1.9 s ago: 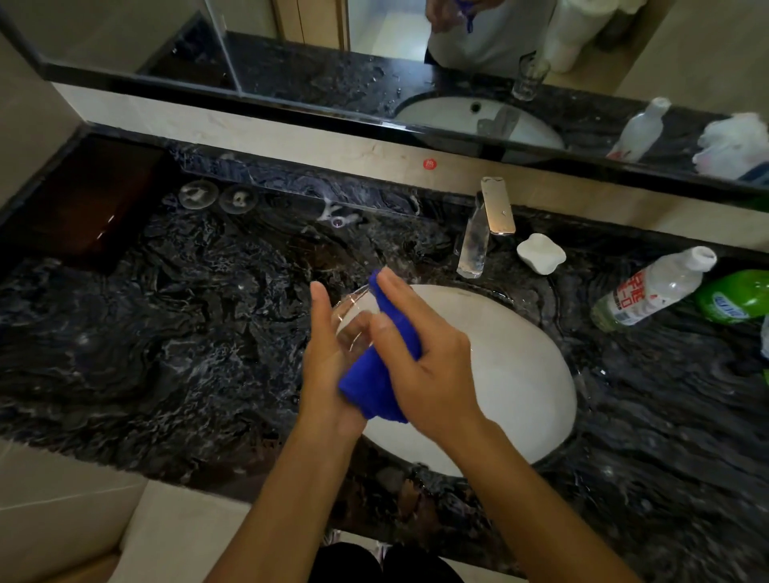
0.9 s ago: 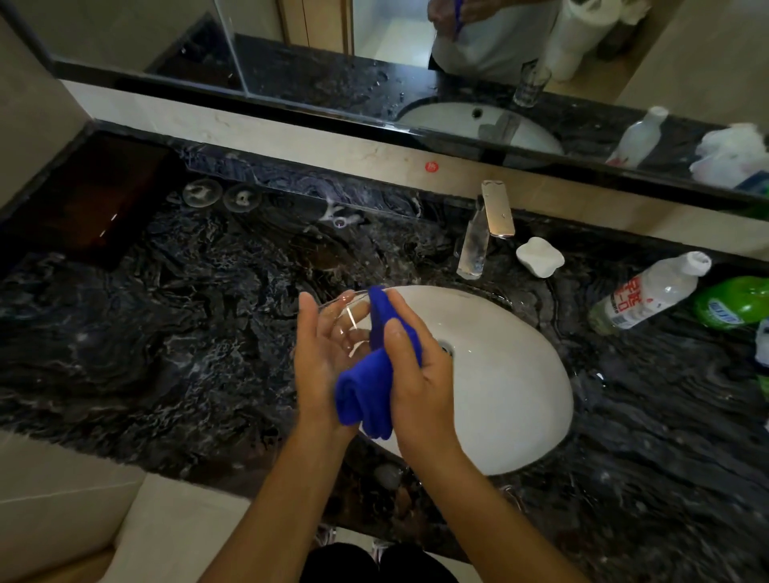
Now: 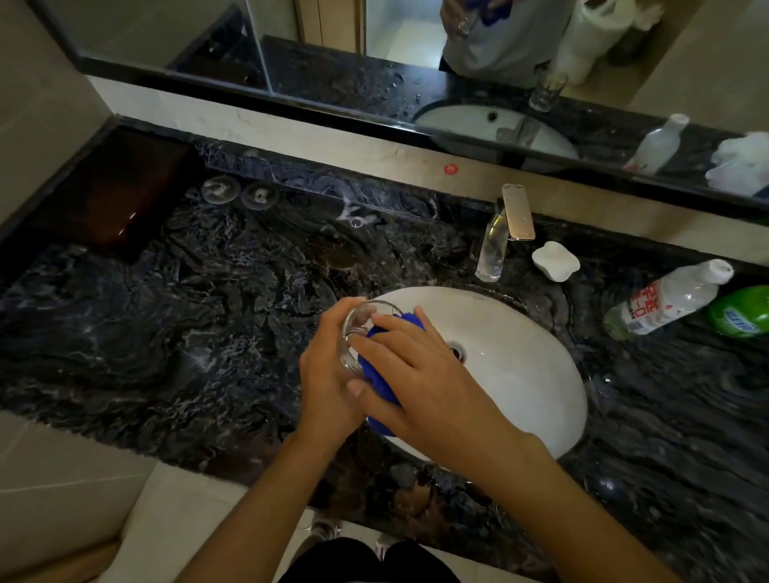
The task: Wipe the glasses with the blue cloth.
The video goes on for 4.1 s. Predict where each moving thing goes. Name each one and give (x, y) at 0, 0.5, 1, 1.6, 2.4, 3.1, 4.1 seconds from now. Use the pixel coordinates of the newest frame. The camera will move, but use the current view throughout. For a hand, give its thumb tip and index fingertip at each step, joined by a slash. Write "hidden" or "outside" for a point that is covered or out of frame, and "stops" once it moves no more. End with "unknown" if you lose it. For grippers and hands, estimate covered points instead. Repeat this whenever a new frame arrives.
blue cloth: (384, 370) (379, 351) (358, 370) (388, 345) (365, 346) (365, 349) (379, 351)
smooth clear drinking glass: (370, 333) (354, 339) (360, 336) (373, 327) (358, 333) (361, 335) (363, 347)
left hand: (377, 337)/(368, 299) (378, 346)/(355, 306) (351, 322)/(352, 298) (323, 314)/(350, 301) (335, 280)/(385, 312) (354, 282)/(385, 322) (355, 291)/(389, 328)
right hand: (355, 380)/(358, 341) (363, 349)/(380, 307) (336, 405)/(349, 360) (391, 364)/(382, 343) (378, 371)/(367, 353) (361, 374)/(363, 351) (373, 387)/(368, 359)

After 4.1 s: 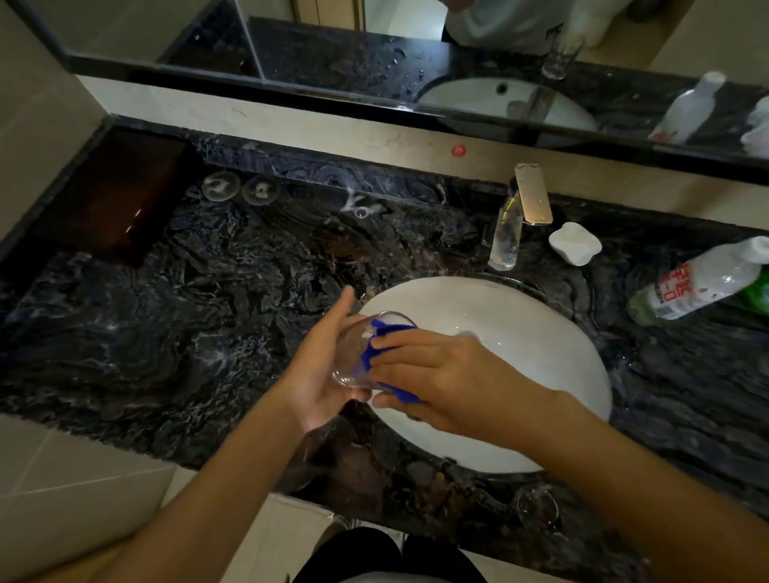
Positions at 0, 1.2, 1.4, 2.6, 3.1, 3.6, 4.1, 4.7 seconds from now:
blue cloth: (387, 356) (437, 308) (396, 299) (241, 278) (349, 403) (451, 511) (526, 524) (609, 563)
smooth clear drinking glass: (370, 351) (403, 342) (376, 338) (183, 260) (322, 388) (413, 489) (424, 489) (424, 489)
faceted clear drinking glass: (537, 507) (537, 507) (537, 507) (537, 507) (537, 507) (537, 507) (546, 512) (557, 518)
left hand: (359, 292)/(397, 329) (390, 301)/(394, 292) (364, 289)/(370, 277) (209, 280)/(187, 240) (328, 420)/(331, 362) (429, 532)/(429, 471) (466, 535)/(459, 432) (574, 573)/(578, 501)
right hand: (382, 394)/(376, 364) (425, 303)/(425, 275) (389, 332)/(390, 280) (239, 250)/(242, 242) (351, 376)/(352, 358) (452, 492)/(450, 457) (527, 506)/(536, 464) (610, 543)/(618, 510)

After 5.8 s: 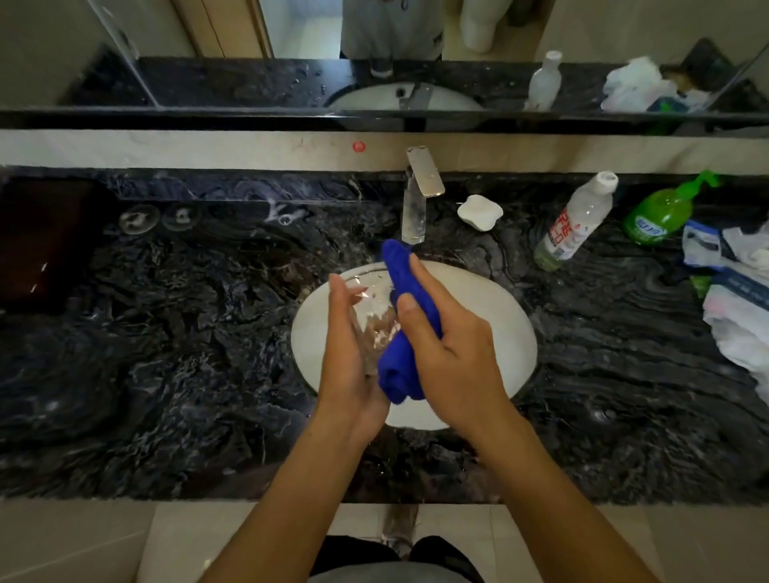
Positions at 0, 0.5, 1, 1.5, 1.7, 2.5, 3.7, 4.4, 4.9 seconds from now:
blue cloth: (405, 325) (348, 288) (307, 271) (322, 260) (279, 264) (302, 267) (290, 277) (294, 318) (303, 324)
faceted clear drinking glass: (373, 313) (325, 273) (310, 231) (310, 257) (285, 248) (281, 262) (270, 271) (233, 269) (240, 246)
left hand: (348, 277)/(390, 287) (286, 226)/(358, 245) (271, 202)/(324, 231) (272, 202)/(328, 217) (255, 210)/(301, 227) (234, 202)/(289, 226) (228, 227)/(298, 231) (185, 222)/(233, 219) (220, 218)/(207, 237)
right hand: (402, 303)/(409, 253) (345, 283)/(354, 228) (316, 298)/(297, 249) (323, 255)/(327, 206) (293, 291)/(280, 236) (299, 247)/(312, 208) (288, 257)/(303, 216) (287, 263)/(262, 264) (287, 281)/(248, 268)

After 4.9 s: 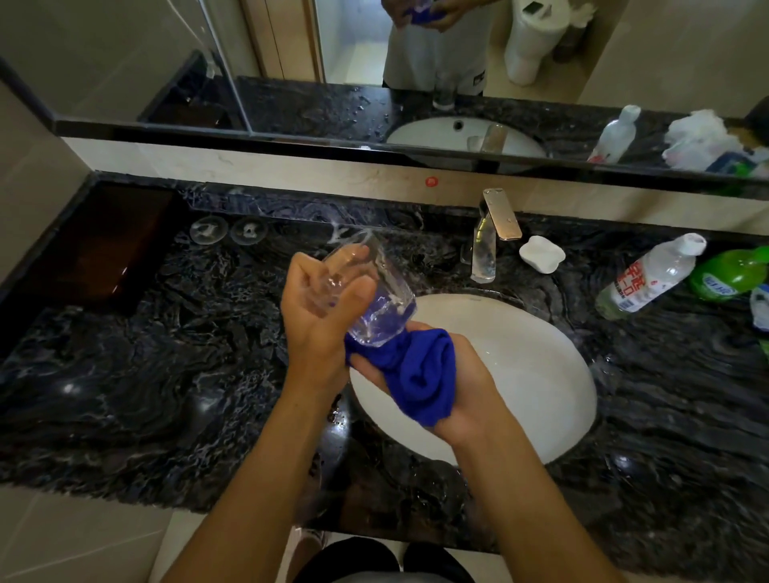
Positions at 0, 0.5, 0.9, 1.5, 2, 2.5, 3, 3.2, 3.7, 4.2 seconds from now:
blue cloth: (412, 370) (398, 378) (422, 311) (374, 323) (368, 342) (356, 356) (344, 389) (346, 358) (347, 371) (356, 393)
faceted clear drinking glass: (367, 292) (344, 276) (368, 303) (361, 321) (348, 342) (330, 341) (331, 347) (329, 346) (327, 350) (337, 347)
left hand: (373, 273)/(337, 281) (381, 283)/(334, 267) (407, 339)/(364, 253) (368, 335)/(351, 279) (326, 288)/(369, 336) (276, 301)/(334, 309) (293, 312)/(326, 323) (314, 303)/(366, 332) (314, 308)/(341, 330) (322, 314)/(333, 327)
right hand: (398, 326)/(363, 310) (405, 323)/(371, 314) (413, 298)/(395, 253) (350, 367)/(355, 348) (356, 383)/(350, 357) (335, 387)/(330, 360) (312, 388)/(319, 370) (321, 391)/(328, 367) (319, 394)/(323, 365) (320, 381)/(320, 364)

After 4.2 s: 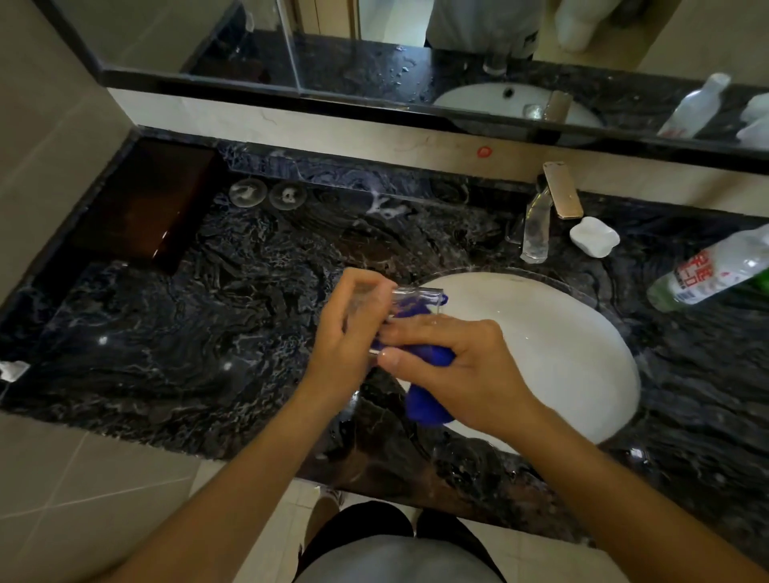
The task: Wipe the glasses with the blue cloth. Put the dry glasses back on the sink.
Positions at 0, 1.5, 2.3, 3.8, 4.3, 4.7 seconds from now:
blue cloth: (421, 367) (435, 369) (462, 377) (224, 314) (178, 331) (181, 332)
faceted clear drinking glass: (402, 317) (372, 366) (409, 437) stops
left hand: (386, 283)/(392, 297) (397, 404)/(364, 332) (430, 465)/(413, 412) (170, 310)/(172, 296) (138, 333)/(126, 329) (142, 329)/(127, 319)
right hand: (385, 351)/(382, 334) (420, 374)/(414, 323) (450, 369)/(456, 331) (263, 308)/(266, 287) (204, 317)/(216, 305) (216, 318)/(230, 304)

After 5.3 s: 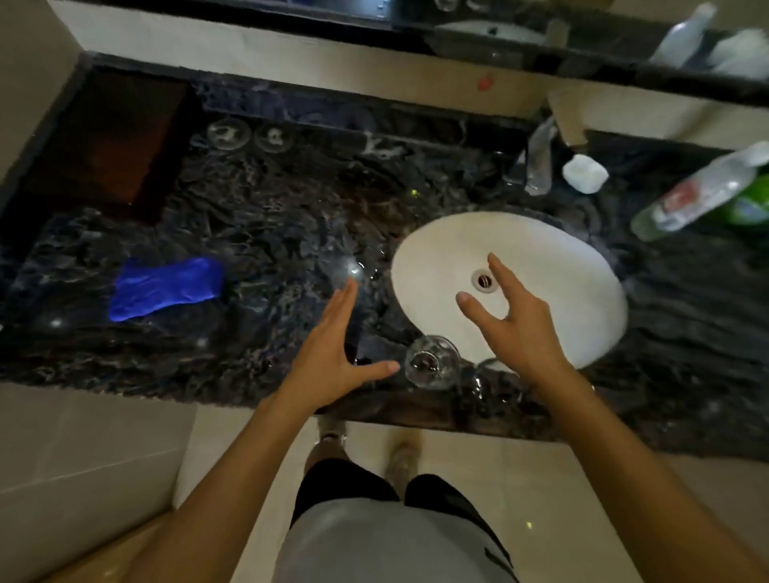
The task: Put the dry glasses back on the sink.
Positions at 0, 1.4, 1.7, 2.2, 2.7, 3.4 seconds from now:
smooth clear drinking glass: (495, 385) (472, 346) (433, 294) (305, 186) (278, 121) (280, 122)
faceted clear drinking glass: (431, 362) (409, 345) (345, 294) (195, 172) (203, 106) (211, 104)
left hand: (398, 363)/(355, 276) (440, 357)/(384, 320) (382, 305)/(319, 269) (231, 185)/(174, 152) (230, 123)/(190, 93) (237, 118)/(184, 88)
right hand: (462, 294)/(491, 253) (454, 364)/(492, 336) (406, 307)/(444, 280) (253, 184)/(296, 156) (232, 114)/(273, 95) (231, 114)/(285, 98)

